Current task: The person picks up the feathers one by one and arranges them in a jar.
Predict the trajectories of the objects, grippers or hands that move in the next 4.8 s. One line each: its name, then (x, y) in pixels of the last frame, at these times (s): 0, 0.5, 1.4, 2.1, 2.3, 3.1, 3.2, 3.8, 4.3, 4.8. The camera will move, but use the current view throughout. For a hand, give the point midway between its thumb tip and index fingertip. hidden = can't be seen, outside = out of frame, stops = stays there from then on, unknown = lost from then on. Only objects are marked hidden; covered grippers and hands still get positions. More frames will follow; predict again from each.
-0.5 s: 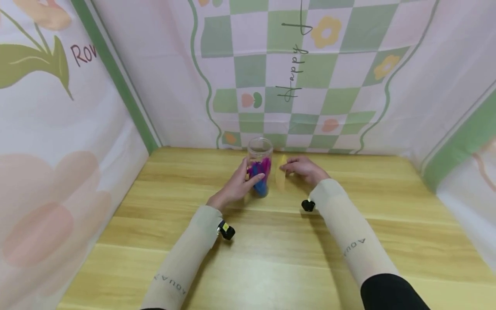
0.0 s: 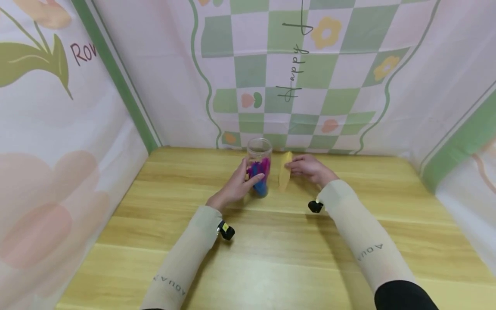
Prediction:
yellow feather: (285, 171) (288, 168) (289, 158) (288, 150) (288, 146) (285, 138) (284, 135) (282, 130) (280, 123) (275, 116)
right hand: (297, 166) (300, 163) (301, 152) (299, 144) (298, 141) (295, 131) (294, 130) (292, 125) (291, 117) (287, 108)

